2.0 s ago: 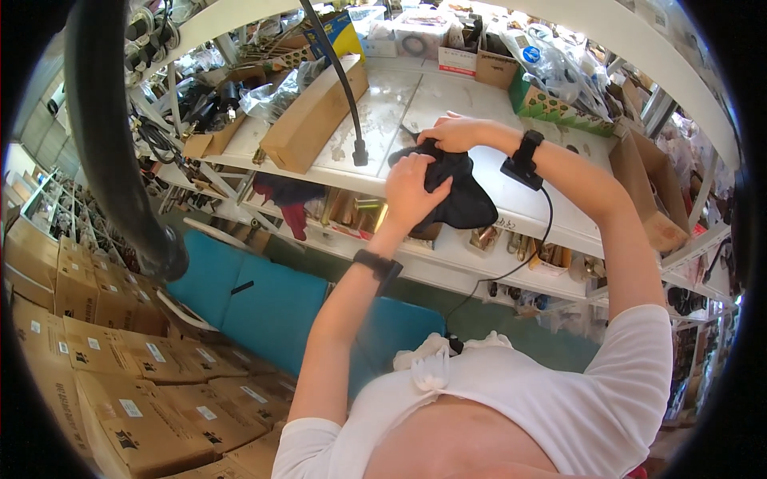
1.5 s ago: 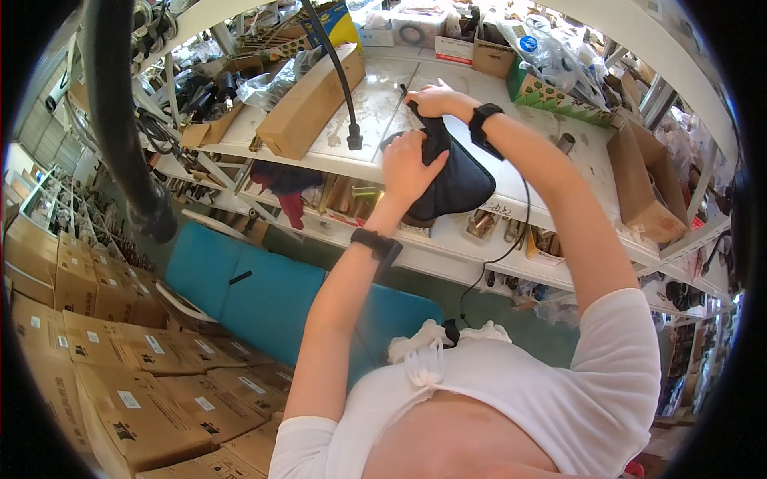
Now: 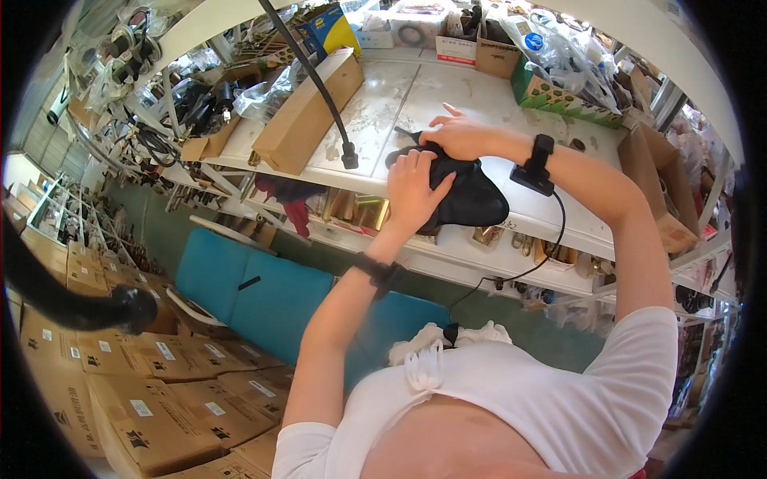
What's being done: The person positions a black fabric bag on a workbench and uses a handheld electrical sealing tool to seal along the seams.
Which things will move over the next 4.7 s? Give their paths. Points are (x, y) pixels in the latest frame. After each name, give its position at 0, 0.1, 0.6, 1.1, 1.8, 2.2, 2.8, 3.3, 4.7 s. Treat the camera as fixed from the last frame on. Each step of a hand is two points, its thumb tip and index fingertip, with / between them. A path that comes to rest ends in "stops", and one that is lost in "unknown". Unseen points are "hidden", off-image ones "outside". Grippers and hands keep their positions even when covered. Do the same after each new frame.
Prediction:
black fabric cloth: (455, 186) (457, 185) (454, 177) (459, 186) (459, 199) (468, 188) (467, 189) (465, 171) (451, 182)
left hand: (450, 176)/(434, 159) (451, 172)/(435, 156) (447, 156)/(426, 142) (456, 176)/(440, 159) (464, 204)/(451, 180) (466, 173)/(446, 159) (464, 192)/(448, 173) (454, 155)/(435, 144) (449, 174)/(431, 153)
right hand: (443, 147)/(424, 144) (437, 137)/(421, 137) (423, 115)/(413, 117) (433, 145)/(416, 138) (445, 168)/(429, 156) (431, 126)/(414, 116) (447, 147)/(427, 137) (427, 109)/(416, 103) (476, 162)/(455, 151)

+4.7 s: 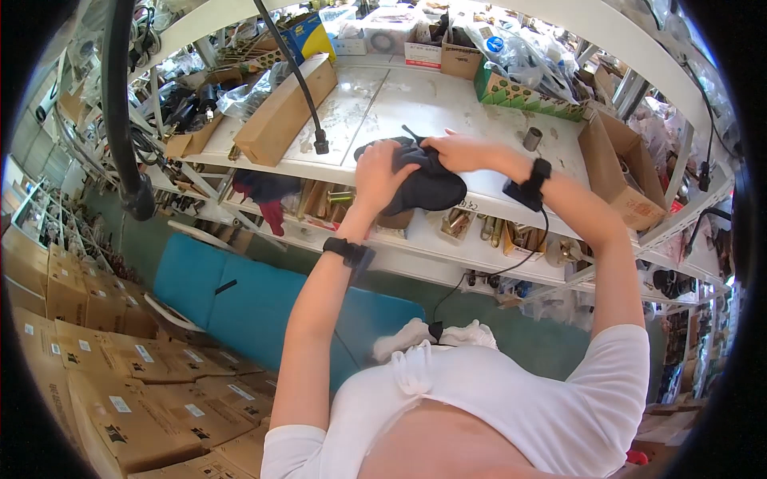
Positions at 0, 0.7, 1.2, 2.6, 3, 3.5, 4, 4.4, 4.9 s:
black fabric cloth: (416, 176) (476, 193) (456, 185) (402, 132) (402, 157) (419, 176) (478, 192) (481, 191) (393, 179)
left hand: (414, 168)/(396, 149) (481, 186)/(474, 167) (454, 165)/(441, 152) (403, 123)/(387, 106) (400, 156)/(392, 136) (401, 186)/(393, 164) (474, 205)/(470, 179) (471, 205)/(469, 181) (379, 187)/(366, 168)
right hand: (440, 157)/(420, 148) (502, 209)/(506, 182) (485, 187)/(489, 153) (414, 139)/(418, 128) (405, 184)/(419, 144) (417, 219)/(424, 181) (492, 212)/(498, 198) (495, 206)/(501, 193) (400, 180)/(401, 171)

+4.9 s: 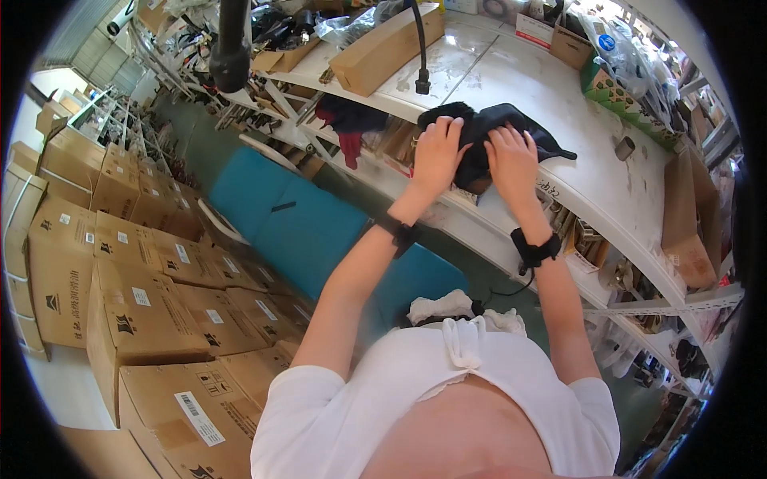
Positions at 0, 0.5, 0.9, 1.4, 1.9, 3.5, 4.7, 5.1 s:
black fabric cloth: (483, 141) (511, 163) (511, 162) (480, 146) (594, 235) (535, 153) (516, 125) (529, 161)
left hand: (467, 145)/(459, 122) (496, 182)/(485, 162) (495, 184)/(482, 167) (459, 178)/(451, 162) (562, 252)/(558, 233) (533, 140)/(552, 122) (506, 116)/(524, 102) (517, 158)/(540, 136)
right hand: (489, 144)/(493, 136) (519, 172)/(520, 158) (513, 165)/(514, 155) (475, 156)/(472, 143) (597, 247)/(600, 234) (537, 157)/(553, 140) (505, 143)/(525, 121) (529, 186)/(543, 159)

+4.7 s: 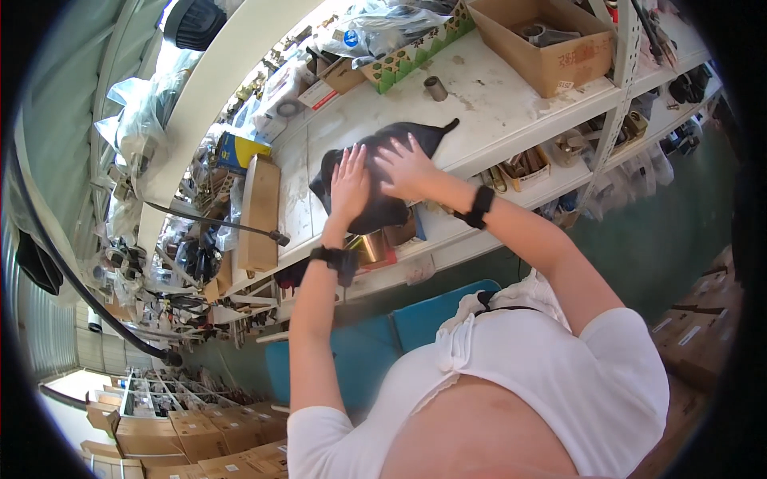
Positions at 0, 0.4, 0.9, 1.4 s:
black fabric cloth: (376, 169) (403, 185) (380, 168) (359, 146)
left hand: (365, 173)/(363, 148) (396, 192)/(390, 161) (377, 161)/(377, 130) (360, 138)/(359, 116)
right hand: (383, 191)/(379, 158) (421, 201)/(408, 171) (385, 197)/(384, 146) (358, 169)/(371, 144)

